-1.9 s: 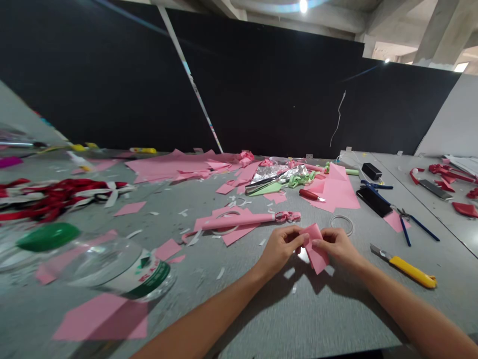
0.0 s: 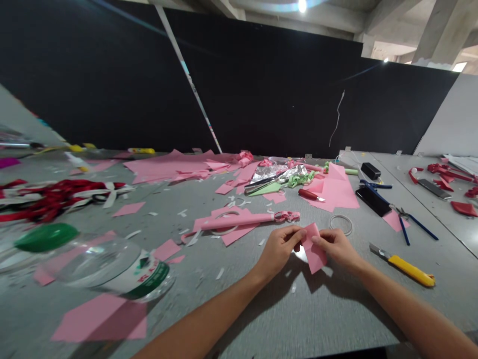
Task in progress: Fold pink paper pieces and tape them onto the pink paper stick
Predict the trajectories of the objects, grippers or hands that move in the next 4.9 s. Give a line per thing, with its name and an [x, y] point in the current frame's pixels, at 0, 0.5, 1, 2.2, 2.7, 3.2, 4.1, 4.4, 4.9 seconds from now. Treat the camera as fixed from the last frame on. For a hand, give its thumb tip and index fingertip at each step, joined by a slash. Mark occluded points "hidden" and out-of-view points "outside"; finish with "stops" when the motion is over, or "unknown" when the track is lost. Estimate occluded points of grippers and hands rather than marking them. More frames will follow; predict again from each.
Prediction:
small folded pink paper piece: [313, 248] [310, 245] [308, 239] [304, 235] [304, 237] [304, 238] [303, 237] [308, 243] [314, 232]
left hand: [307, 231]/[306, 241] [304, 228]/[304, 238] [300, 223]/[299, 235] [296, 218]/[293, 231] [297, 220]/[295, 232] [297, 220]/[295, 232] [296, 218]/[292, 232] [303, 224]/[300, 235] [310, 233]/[308, 241]
right hand: [309, 239]/[312, 251] [309, 237]/[317, 253] [310, 237]/[320, 252] [304, 247]/[308, 256] [306, 243]/[307, 257] [306, 244]/[308, 256] [306, 244]/[306, 258] [302, 255]/[305, 261] [307, 243]/[308, 250]

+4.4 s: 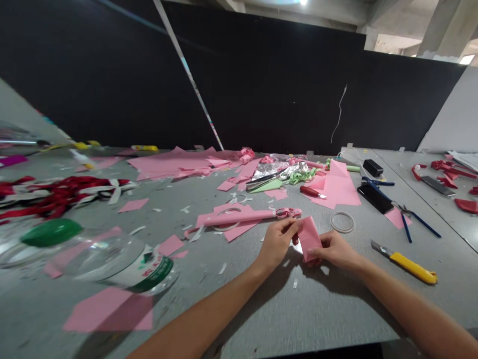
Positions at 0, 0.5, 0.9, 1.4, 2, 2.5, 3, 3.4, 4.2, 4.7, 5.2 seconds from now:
small folded pink paper piece: [309, 239] [315, 229] [315, 229] [314, 229] [314, 233] [315, 236] [317, 239] [318, 240] [318, 246] [315, 242] [314, 246]
left hand: [304, 221]/[302, 232] [311, 230]/[310, 238] [309, 229]/[307, 241] [310, 229]/[308, 242] [311, 233]/[308, 245] [313, 236]/[308, 249] [315, 239]/[309, 253] [315, 239]/[311, 253] [314, 236]/[310, 250] [311, 230]/[305, 247] [310, 229]/[306, 237]
right hand: [304, 251]/[307, 258] [309, 239]/[309, 246] [308, 241]/[308, 247] [307, 241]/[307, 247] [314, 231]/[315, 244] [317, 226]/[319, 239] [321, 221]/[322, 236] [322, 221]/[322, 233] [318, 227]/[319, 240] [317, 228]/[316, 239] [312, 237]/[319, 251]

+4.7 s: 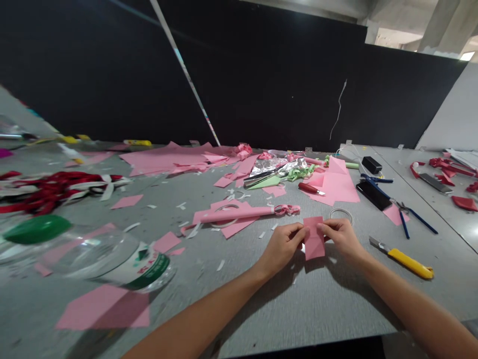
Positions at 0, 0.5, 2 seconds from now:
small folded pink paper piece: [314, 238] [313, 243] [309, 248]
left hand: [310, 227]/[304, 244] [309, 226]/[304, 233] [309, 229]/[307, 235]
right hand: [315, 224]/[315, 236] [311, 234]/[318, 248] [309, 238]/[304, 245]

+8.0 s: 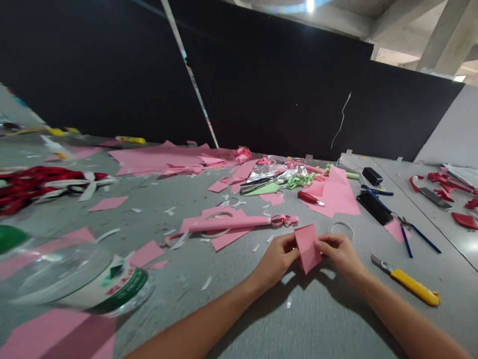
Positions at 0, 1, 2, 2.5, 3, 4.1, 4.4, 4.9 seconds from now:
right hand: [314, 242]/[311, 244] [314, 244]/[315, 249] [310, 246]/[315, 261] [307, 250]/[311, 262] [314, 241]/[315, 249] [314, 246]/[314, 249] [314, 249]/[309, 245] [317, 251]/[308, 243]

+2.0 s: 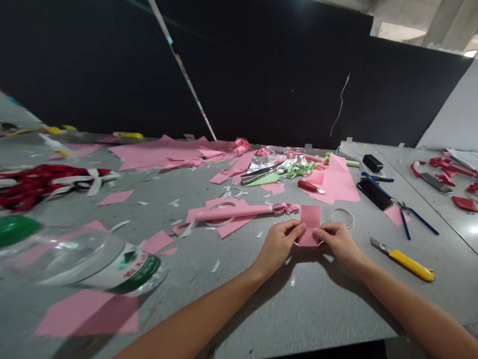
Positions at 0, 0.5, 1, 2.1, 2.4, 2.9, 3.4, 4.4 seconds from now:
left hand: [307, 224]/[304, 238] [305, 223]/[302, 235] [309, 225]/[310, 233] [311, 229]/[309, 227] [311, 229]/[309, 228] [307, 221]/[306, 230] [308, 226]/[309, 228] [312, 227]/[312, 231]
right hand: [311, 231]/[316, 244] [308, 234]/[312, 245] [314, 226]/[316, 234] [315, 230]/[314, 234] [314, 233]/[310, 230] [318, 235]/[309, 228] [314, 225]/[307, 225] [309, 231]/[307, 234]

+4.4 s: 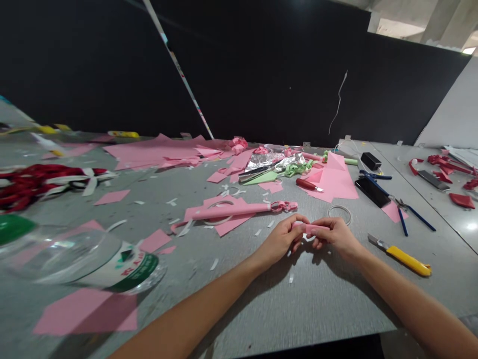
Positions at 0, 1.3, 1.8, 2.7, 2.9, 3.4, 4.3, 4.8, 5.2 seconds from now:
left hand: [309, 225]/[310, 229] [307, 224]/[308, 228] [307, 223]/[308, 227] [307, 223]/[308, 227] [309, 226]/[308, 230] [306, 224]/[300, 237] [309, 230]/[303, 246] [306, 225]/[300, 240] [307, 224]/[303, 238]
right hand: [307, 229]/[305, 231] [310, 225]/[311, 239] [309, 228]/[311, 238] [307, 229]/[308, 238] [306, 230]/[309, 240] [307, 230]/[308, 239] [305, 233]/[307, 248] [309, 228]/[310, 243] [311, 225]/[315, 242]

